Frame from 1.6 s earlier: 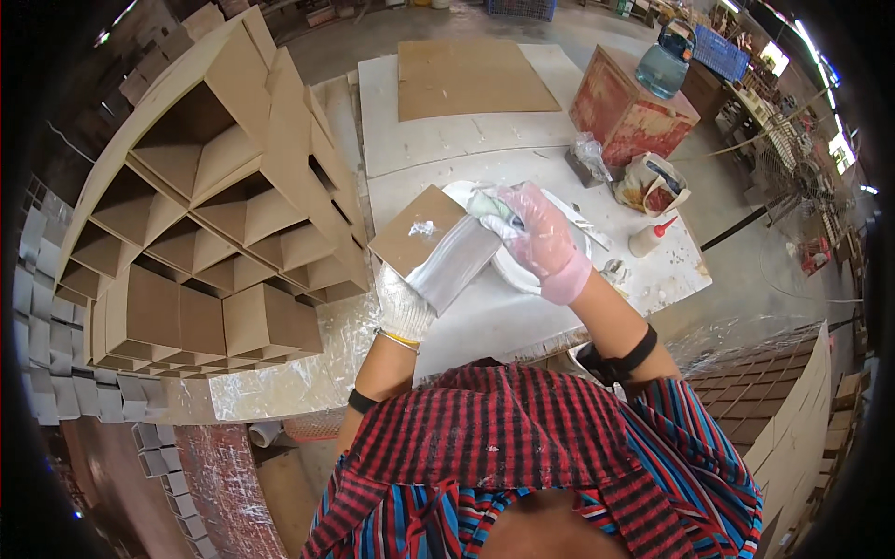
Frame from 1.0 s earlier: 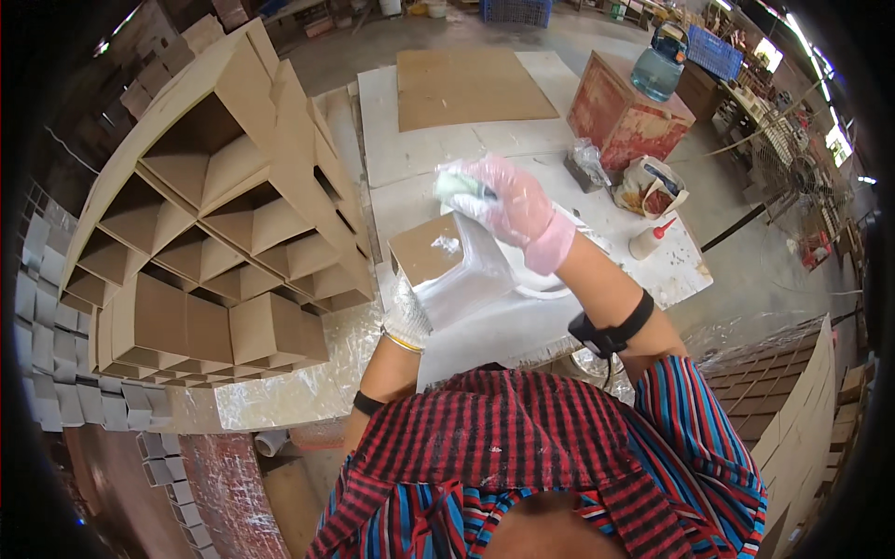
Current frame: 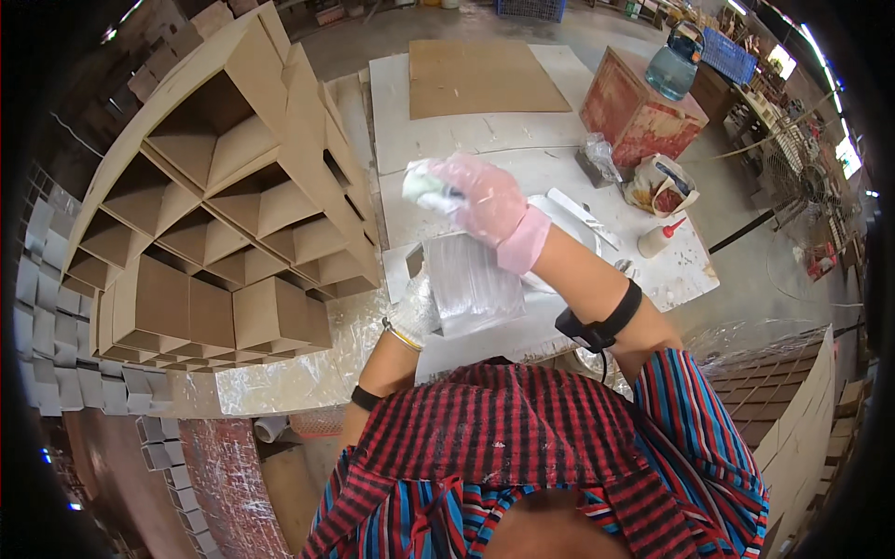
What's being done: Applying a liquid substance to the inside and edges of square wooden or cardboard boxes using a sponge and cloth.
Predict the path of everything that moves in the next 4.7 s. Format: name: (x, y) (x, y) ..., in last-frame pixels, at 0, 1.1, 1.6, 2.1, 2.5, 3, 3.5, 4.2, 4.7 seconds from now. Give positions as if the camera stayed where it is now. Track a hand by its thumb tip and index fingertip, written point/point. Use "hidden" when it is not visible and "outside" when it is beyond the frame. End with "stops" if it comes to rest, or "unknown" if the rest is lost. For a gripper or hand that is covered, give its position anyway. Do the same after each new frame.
square open box: (468, 282) (457, 286) (442, 253) (424, 239) (416, 247) (431, 242) (453, 264) (450, 288) (468, 281)
pale green sponge: (428, 189) (449, 201) (493, 214) (436, 276) (443, 245) (452, 280) (467, 188) (430, 265) (442, 202)
left hand: (430, 249)/(454, 245) (421, 267)/(441, 256) (408, 243)/(434, 225) (397, 249)/(422, 232) (379, 246)/(410, 224) (390, 235)/(417, 218) (400, 238)/(438, 231) (425, 251)/(446, 243) (421, 252)/(443, 244)
right hand: (431, 212)/(410, 179) (450, 209)/(436, 176) (490, 188)/(470, 183) (447, 277)/(427, 252) (443, 259)/(432, 230) (447, 284)/(439, 256) (467, 199)/(465, 172) (441, 267)/(425, 236) (439, 242)/(427, 205)

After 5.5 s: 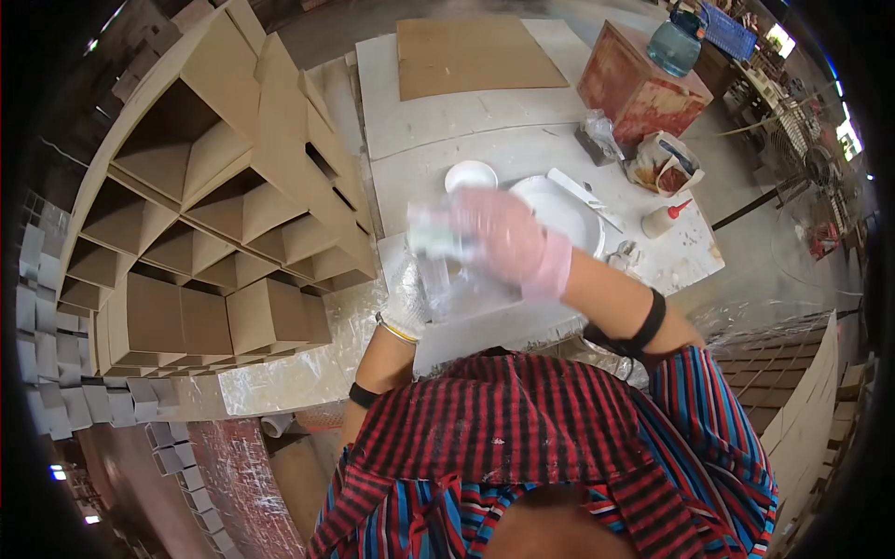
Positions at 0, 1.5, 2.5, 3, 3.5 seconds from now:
pale green sponge: (434, 238) (455, 329) (445, 190) (495, 200) (483, 199)
left hand: (409, 243)/(443, 229) (395, 230)/(439, 223) (407, 245)/(446, 241) (444, 271)/(457, 259) (425, 235)/(467, 233)
right hand: (440, 239)/(420, 210) (456, 325)/(425, 302) (446, 208)/(435, 172) (491, 179)/(480, 168) (484, 212)/(478, 181)

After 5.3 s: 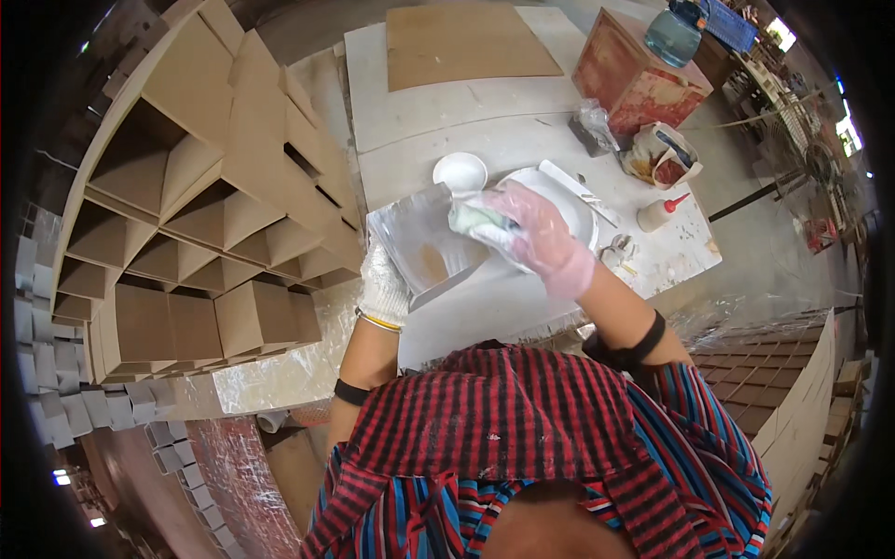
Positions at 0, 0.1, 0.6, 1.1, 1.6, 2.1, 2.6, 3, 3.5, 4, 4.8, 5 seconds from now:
square open box: (428, 246) (427, 244) (425, 237) (428, 238) (435, 245) (456, 266) (464, 277) (467, 282) (468, 278) (466, 279) (450, 250) (464, 267)
pale green sponge: (477, 221) (473, 234) (465, 280) (444, 248) (489, 209) (442, 275) (430, 241) (465, 156) (442, 216) (487, 176) (450, 308) (440, 216)
left hand: (374, 219)/(405, 206) (371, 218)/(402, 203) (395, 223)/(408, 208) (391, 222)/(423, 203) (376, 224)/(411, 209) (424, 239)/(447, 229) (419, 247)/(444, 239) (413, 248)/(443, 244) (422, 248)/(454, 243) (455, 291)/(456, 257) (421, 235)/(451, 226) (419, 229)/(454, 222)
right hand: (483, 230)/(467, 198) (474, 244)/(461, 216) (466, 291)/(449, 257) (442, 256)/(428, 226) (482, 221)/(477, 193) (446, 267)/(424, 230) (432, 255)/(414, 213) (453, 176)/(449, 151) (450, 235)/(423, 205) (482, 153)/(470, 144) (465, 304)/(425, 290) (445, 251)/(416, 219)

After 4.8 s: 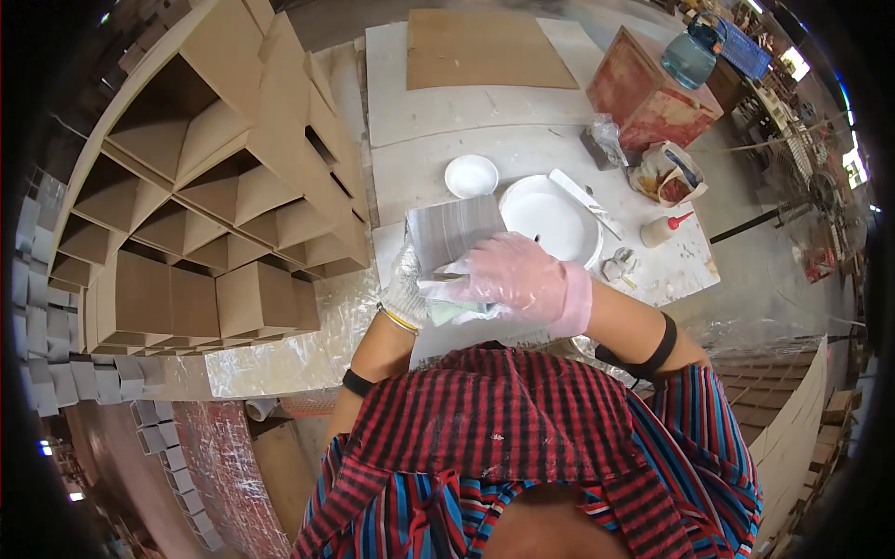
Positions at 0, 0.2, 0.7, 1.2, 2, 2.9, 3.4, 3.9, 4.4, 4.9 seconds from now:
square open box: (456, 249) (468, 266) (469, 274) (461, 272) (463, 280) (446, 261) (463, 269) (463, 273) (458, 276) (463, 270)
pale green sponge: (454, 303) (452, 213) (445, 170) (457, 183) (455, 206) (451, 248) (438, 194) (456, 168) (455, 198) (497, 165)
left hand: (429, 232)/(459, 225) (427, 225)/(461, 222) (425, 242)/(452, 237) (421, 245)/(449, 239) (427, 263)/(444, 246) (448, 250)/(456, 227) (414, 241)/(450, 236) (409, 246)/(445, 241) (423, 259)/(442, 240) (433, 302)/(442, 268)
right hand: (470, 301)/(431, 284) (454, 248)/(429, 213) (443, 192)/(430, 151) (458, 201)/(447, 167) (457, 215)/(443, 183) (456, 251)/(430, 204) (443, 213)/(421, 180) (455, 181)/(444, 144) (464, 213)/(438, 177) (493, 142)/(478, 127)

